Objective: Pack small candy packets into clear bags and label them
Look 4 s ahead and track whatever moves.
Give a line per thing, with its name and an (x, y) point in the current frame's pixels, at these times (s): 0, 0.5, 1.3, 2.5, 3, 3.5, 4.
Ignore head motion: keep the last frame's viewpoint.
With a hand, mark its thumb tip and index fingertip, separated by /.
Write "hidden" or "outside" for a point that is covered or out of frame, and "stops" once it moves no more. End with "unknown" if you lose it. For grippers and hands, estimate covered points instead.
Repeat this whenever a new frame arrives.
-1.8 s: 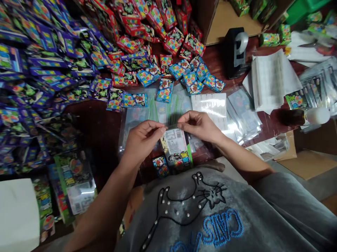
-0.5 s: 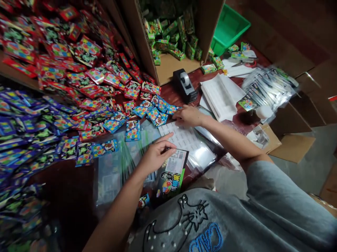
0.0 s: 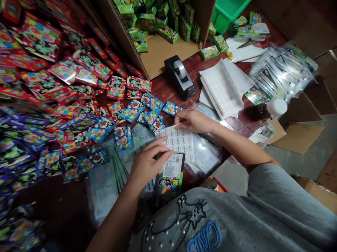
printed candy bag: (171, 175) (169, 173) (169, 173) (163, 198) outside (108, 237) (135, 209)
blue candy packet: (143, 216) (143, 216) (143, 216) (143, 216) (143, 216) (132, 212) (144, 196)
left hand: (168, 149)/(168, 150) (146, 123)/(152, 113) (157, 131)/(155, 123) (159, 183)/(156, 179) outside outside outside
right hand: (176, 128)/(177, 127) (176, 128)/(178, 127) (157, 128)/(145, 119) (162, 175)/(142, 161) (150, 222)/(127, 195) (151, 222)/(107, 197) (161, 194)/(104, 200)

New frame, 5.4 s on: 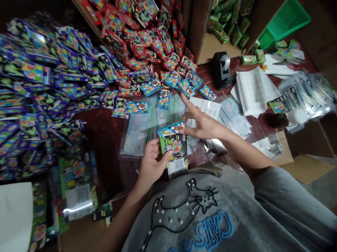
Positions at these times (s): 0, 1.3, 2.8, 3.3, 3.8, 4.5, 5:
printed candy bag: (174, 150) (168, 160) (89, 179) (83, 185) (69, 194) hidden hidden
stack of filled candy bags: (76, 188) (76, 188) (76, 188) (76, 188) (82, 199) (83, 208) (85, 197)
blue-edged filled candy bag: (39, 213) (39, 213) (39, 213) outside hidden hidden hidden
left hand: (173, 150)/(163, 141) (159, 146)/(157, 146) (30, 251)/(49, 234) outside (71, 218)/(73, 210) (28, 246)/(80, 213) (102, 211)/(37, 225)
right hand: (177, 132)/(181, 91) (169, 144)/(175, 110) (83, 143)/(91, 142) (75, 158)/(79, 155) (51, 171)/(69, 160) (101, 193)/(59, 198) (27, 189)/outside

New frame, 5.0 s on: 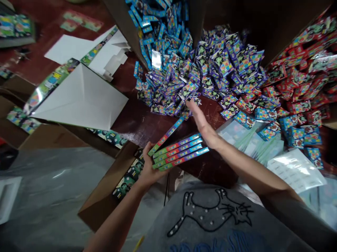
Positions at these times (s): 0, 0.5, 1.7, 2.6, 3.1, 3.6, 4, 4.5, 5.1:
stack of filled candy bags: (176, 150) (170, 152) (132, 135) (129, 131) (127, 127) (131, 128) (135, 129) stops
white display box: (82, 97) (82, 97) (98, 125) (124, 128) (141, 135) (158, 134) (176, 132) stops
printed candy bag: hidden hidden hidden hidden hidden hidden hidden (236, 163) (228, 152)
left hand: (171, 167)/(149, 144) (140, 156)/(109, 120) (158, 173)/(159, 164) (151, 135)/(142, 116) (155, 135)/(141, 113) unknown
right hand: (191, 133)/(185, 104) (177, 156)/(166, 136) (141, 142)/(119, 127) (169, 130)/(167, 127) (218, 140)/(226, 123) (220, 157)/(222, 141) (254, 162)/(244, 158) (245, 160)/(247, 156) (241, 151)/(238, 146)

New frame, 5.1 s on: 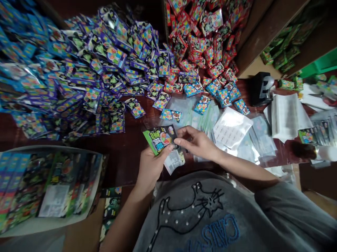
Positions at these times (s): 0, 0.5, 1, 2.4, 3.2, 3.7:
printed candy bag: (165, 146) (160, 147) (157, 149) (155, 143) stops
purple candy packet: hidden hidden hidden (177, 131) (174, 128) (172, 126)
blue candy packet: hidden hidden hidden (191, 123) (186, 118) (194, 130)
purple candy packet: hidden hidden hidden (204, 96) (210, 133) (209, 128)
right hand: (175, 138)/(178, 132) (167, 144)/(177, 137) (183, 138)/(179, 127) (206, 107)/(202, 95) (203, 144)/(204, 118) (207, 138)/(200, 118)

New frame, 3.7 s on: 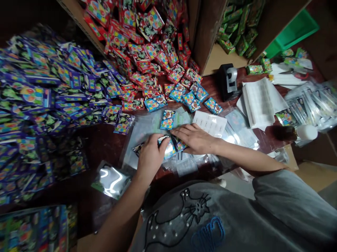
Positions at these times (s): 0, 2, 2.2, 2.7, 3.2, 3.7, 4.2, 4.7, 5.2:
printed candy bag: (113, 182) (113, 182) (113, 182) (113, 182) (113, 182) (138, 201) (142, 209) (142, 204) (151, 195)
blue candy packet: (167, 147) hidden (165, 145) (165, 145) (165, 145) (166, 148) (154, 181) (166, 188) (174, 186)
purple candy packet: (180, 143) (180, 143) (180, 143) (180, 143) (180, 143) (173, 162) (164, 185) (177, 189) (178, 187)
green candy packet: hidden hidden hidden (251, 36) (203, 129) stops
left hand: (169, 139)/(163, 136) (183, 157)/(179, 139) (198, 139)/(202, 121) (185, 150)/(189, 135) (117, 203)/(137, 186) (146, 203)/(140, 181) (161, 205)/(135, 191) (156, 203)/(140, 186) (160, 197)/(150, 177)

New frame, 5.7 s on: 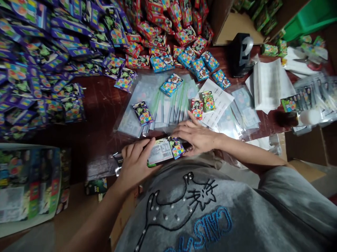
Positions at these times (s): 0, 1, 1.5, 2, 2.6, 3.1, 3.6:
printed candy bag: (153, 153) (168, 129) (178, 126) (173, 128) (166, 134) (168, 133) (176, 134)
purple candy packet: (177, 147) (191, 121) hidden hidden hidden hidden hidden
red candy packet: (196, 109) (196, 109) (196, 109) (197, 106) (181, 127) (179, 123) hidden
green candy packet: (207, 101) (207, 101) (207, 101) (207, 109) (188, 126) (187, 119) (196, 84)
left hand: (162, 161)/(154, 138) (172, 138)/(163, 113) (180, 137)/(172, 112) (177, 139)/(168, 117) (171, 144)/(162, 124) (174, 142)/(161, 120) (176, 121)/(175, 101)
right hand: (183, 156)/(172, 137) (192, 139)/(189, 110) (194, 145)/(187, 120) (199, 121)/(194, 99) (189, 144)/(172, 112) (193, 131)/(177, 112) (202, 101)/(182, 64)

